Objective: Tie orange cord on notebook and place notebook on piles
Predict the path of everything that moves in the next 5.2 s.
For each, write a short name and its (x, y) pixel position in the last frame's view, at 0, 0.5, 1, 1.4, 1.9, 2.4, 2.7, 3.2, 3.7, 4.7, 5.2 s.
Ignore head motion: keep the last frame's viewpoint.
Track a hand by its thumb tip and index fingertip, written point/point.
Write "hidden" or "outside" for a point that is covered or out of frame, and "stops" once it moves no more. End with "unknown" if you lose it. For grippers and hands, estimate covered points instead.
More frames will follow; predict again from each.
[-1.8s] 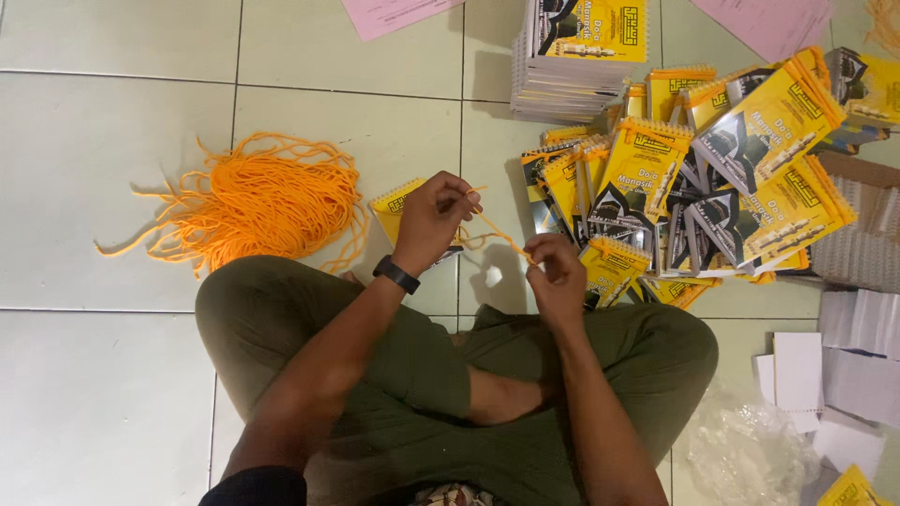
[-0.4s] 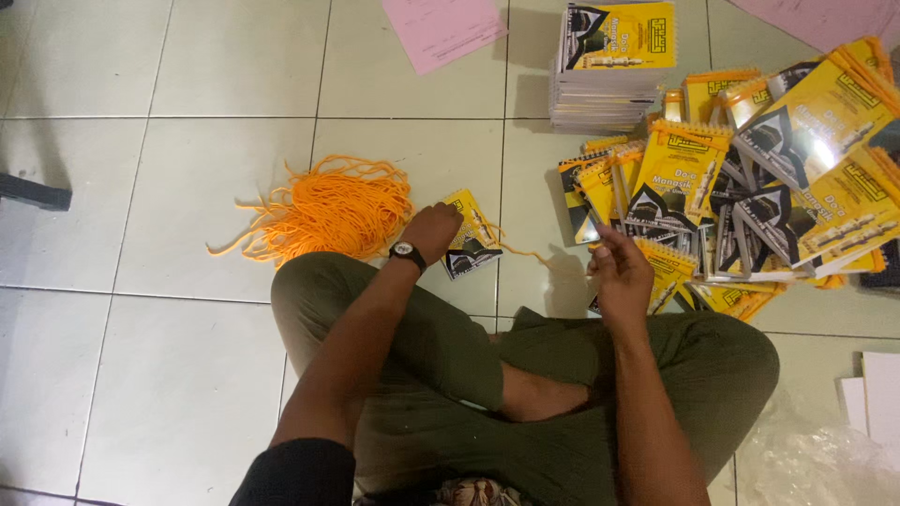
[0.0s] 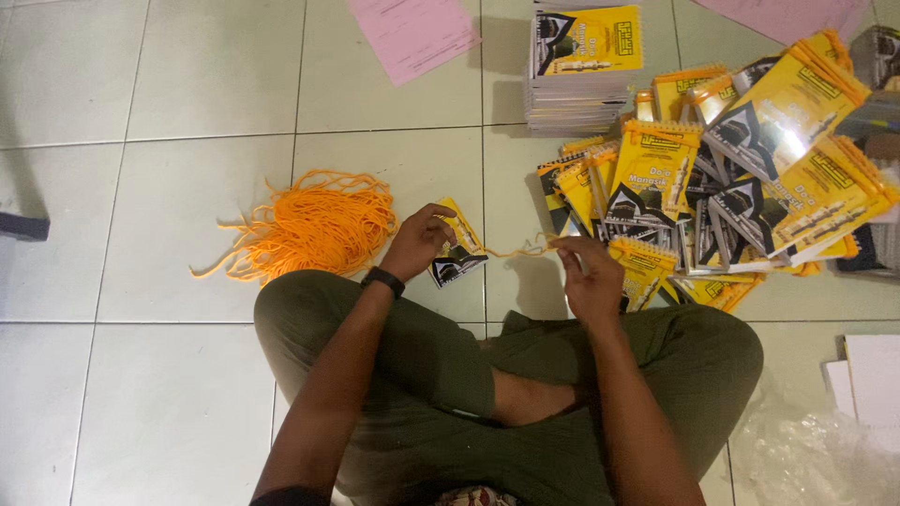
orange cord: (517, 253) (515, 251) (508, 249) (505, 251) (472, 239) (465, 238) (466, 254) (471, 254) (479, 247) (489, 246) (480, 253)
left hand: (444, 230)/(456, 217) (473, 241)/(483, 224) (481, 242)/(488, 240) (475, 240)/(482, 244) (468, 233)/(479, 236) (461, 225)/(474, 228) (442, 217)/(454, 217) (438, 212)/(449, 212) (447, 218)/(458, 218) (489, 254)/(500, 262) (468, 282)/(471, 293)
right hand: (563, 247)/(553, 242) (551, 247)/(551, 226) (539, 251)/(540, 225) (533, 251)/(528, 243) (488, 229)/(492, 218) (470, 244)/(463, 239) (480, 274)/(475, 275) (491, 297)/(486, 291) (493, 299)/(492, 279) (505, 251)/(504, 252) (475, 262)/(470, 269)

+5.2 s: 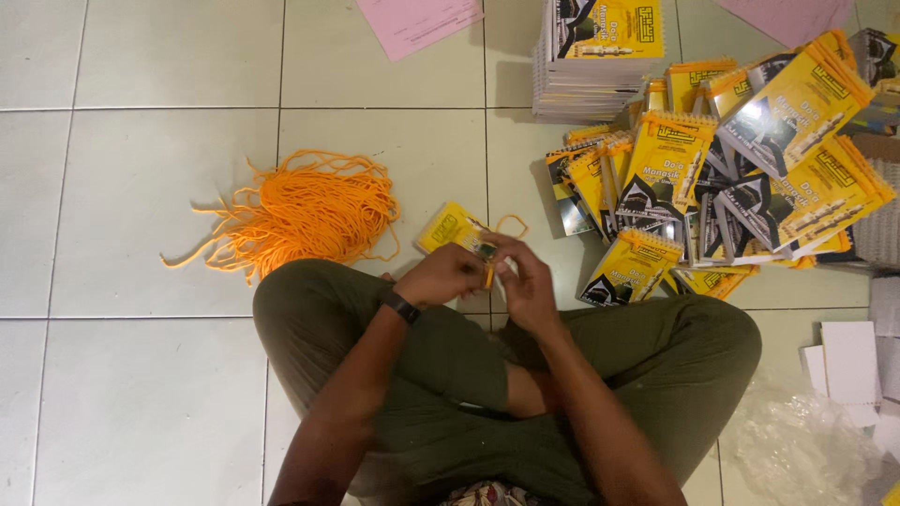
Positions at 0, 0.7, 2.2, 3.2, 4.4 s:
yellow spiral notebook: (454, 238) (498, 278) (502, 278) stops
left hand: (483, 276)/(485, 287) (502, 262)/(503, 251) (506, 261)/(498, 259) (504, 266)/(493, 260) (504, 264)/(502, 259)
right hand: (497, 257)/(492, 264) (512, 252)/(512, 253) (505, 264)/(504, 261) (506, 264)/(505, 264) (514, 259)/(510, 275)

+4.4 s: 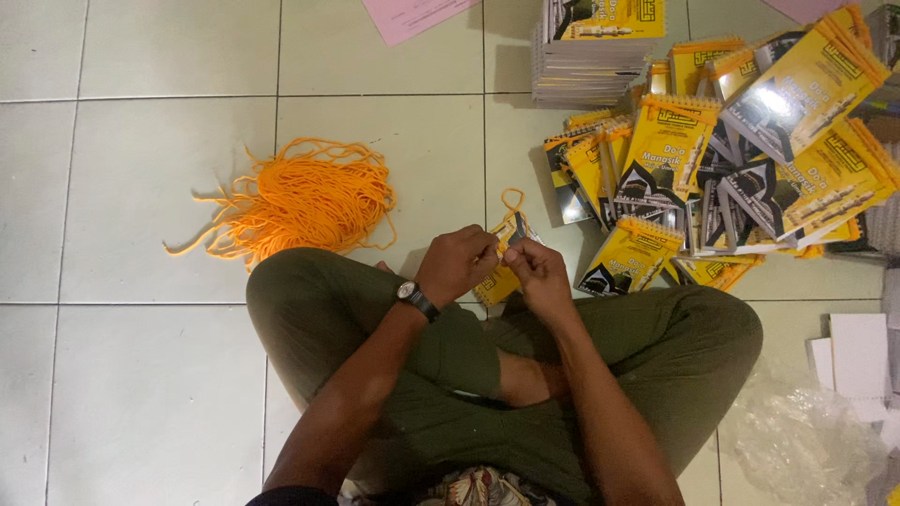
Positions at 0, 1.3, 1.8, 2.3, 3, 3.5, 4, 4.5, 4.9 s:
yellow spiral notebook: (501, 267) (504, 246) (544, 267) (435, 273) (520, 466) (454, 333) (486, 412) (467, 351) (446, 352)
orange cord: (508, 225) (583, 290) (639, 272) (683, 259) (519, 298) (508, 300) (462, 331) (460, 309) (439, 311)
left hand: (497, 251)/(496, 246) (480, 261)/(480, 246) (531, 257)/(527, 251) (414, 243)/(389, 213) (560, 421)/(543, 432) (425, 287)/(445, 271) (482, 346)/(472, 352) (454, 324)/(458, 302) (436, 329)/(442, 305)
right hand: (507, 246)/(504, 263) (733, 369)/(758, 374) unknown

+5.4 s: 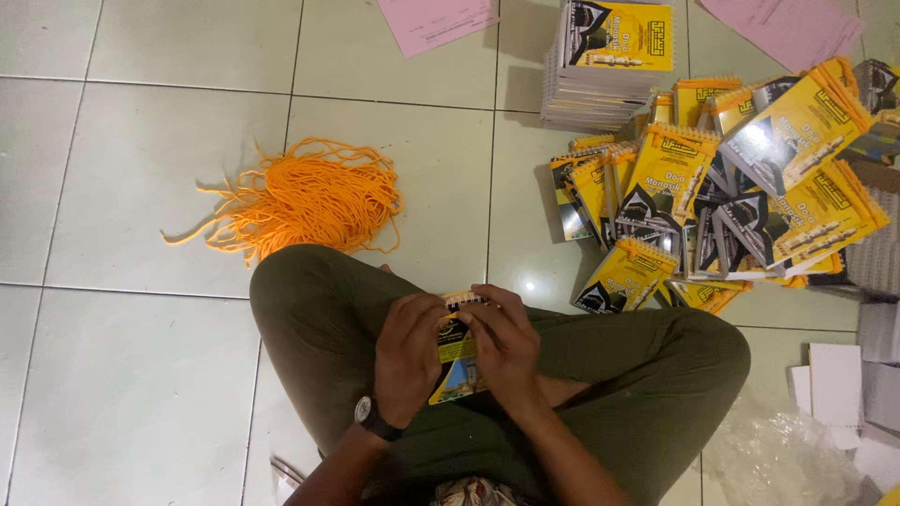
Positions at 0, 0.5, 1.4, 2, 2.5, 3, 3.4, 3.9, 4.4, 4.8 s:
yellow spiral notebook: (458, 351) (463, 355) (474, 361) (578, 278) (704, 152) stops
orange cord: (461, 302) (466, 310) (480, 322) (568, 249) (698, 103) stops
orange cord: hidden hidden hidden hidden hidden (300, 228) (239, 131) (576, 270) (495, 262) (522, 282)
left hand: (439, 320)/(449, 311) (453, 320)/(464, 308) (466, 326)/(478, 319) (498, 280)/(492, 236) (279, 226)/(290, 212) (316, 235)/(304, 232) (212, 84)/(217, 98) (565, 241)/(560, 244) (232, 148)/(250, 161) (524, 248)/(528, 258)
right hand: (469, 313)/(463, 305) (475, 314)/(471, 305) (496, 325)/(479, 314) (601, 308)/(595, 304) (661, 187)/(681, 171) (599, 232)/(611, 212) (596, 230)/(605, 217) (500, 287)/(502, 300) (660, 344)/(660, 324) (543, 327)/(515, 310)

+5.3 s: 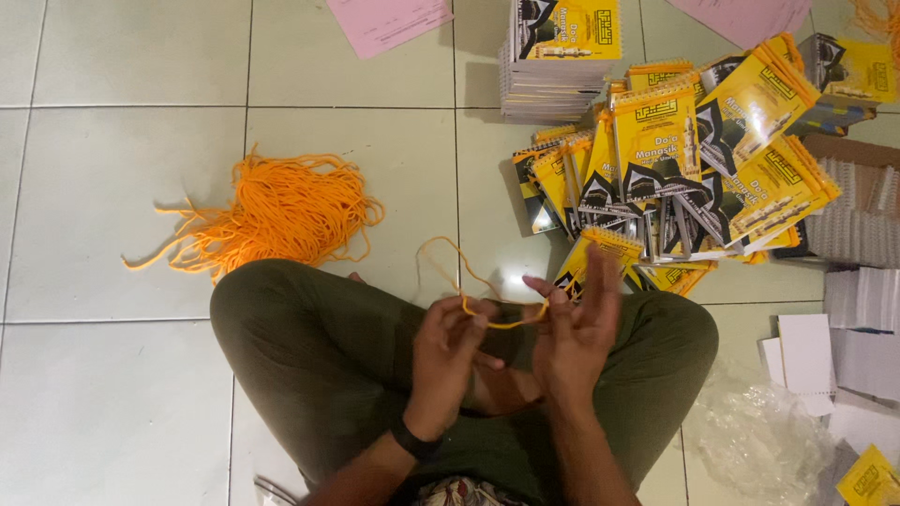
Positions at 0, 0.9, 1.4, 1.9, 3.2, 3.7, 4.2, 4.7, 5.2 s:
orange cord: (478, 298) (502, 306) (493, 294) (551, 275) (546, 292) (556, 307) (541, 306) stops
yellow spiral notebook: (568, 28) (568, 28) (501, 55) (479, 280) (489, 284) (488, 291) (484, 296) stops
left hand: (476, 306)/(464, 305) (527, 93)/(506, 95) (485, 72)/(472, 69) (464, 298)/(463, 285) (473, 314)/(477, 296) (469, 321)/(470, 296) (462, 324)/(464, 295) stops
right hand: (553, 294)/(601, 258) (538, 284)/(535, 285) (542, 279)/(542, 281) (563, 279)/(564, 278) (575, 306)/(575, 303) (546, 301)/(555, 286) (559, 310)/(572, 271) (559, 323)/(571, 277) (549, 316)/(565, 287)

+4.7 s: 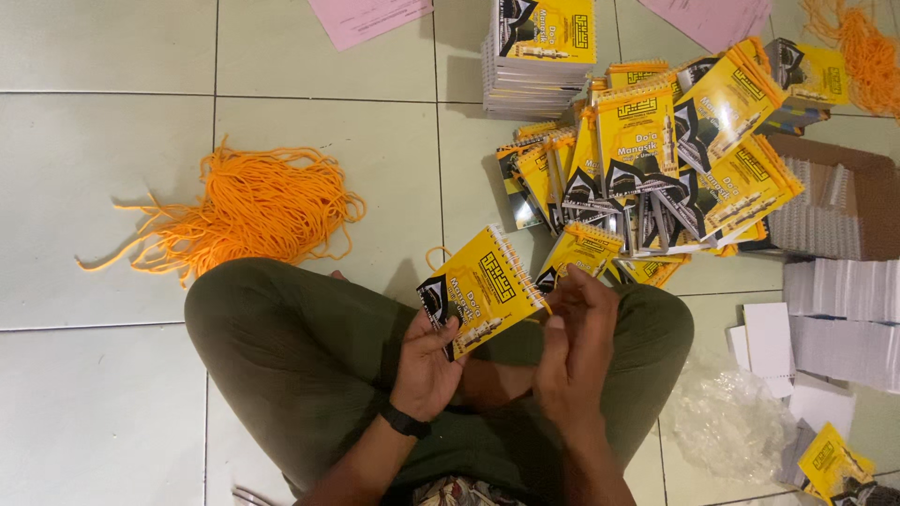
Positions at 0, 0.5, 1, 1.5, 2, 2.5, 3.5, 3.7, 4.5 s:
orange cord: (543, 302) (539, 302) (535, 299) (500, 270) (390, 208) (406, 209) (464, 251) stops
yellow spiral notebook: (481, 292) (478, 293) (475, 295) (481, 301) (421, 273) (411, 243) stops
left hand: (457, 322)/(457, 288) (453, 322)/(455, 288) (451, 322)/(451, 288) (434, 264)/(422, 242) (352, 155)/(366, 164) (128, 120)/(153, 124) (477, 249)/(482, 249) (476, 242)/(483, 243) (453, 220)/(459, 219)
right hand: (562, 318)/(572, 272) (551, 311)/(566, 282) (551, 308)/(556, 282) (518, 302)/(523, 268) (456, 249)/(456, 219) (538, 279)/(525, 276) (485, 252)/(482, 263) (481, 263)/(479, 271) (476, 281)/(478, 282)

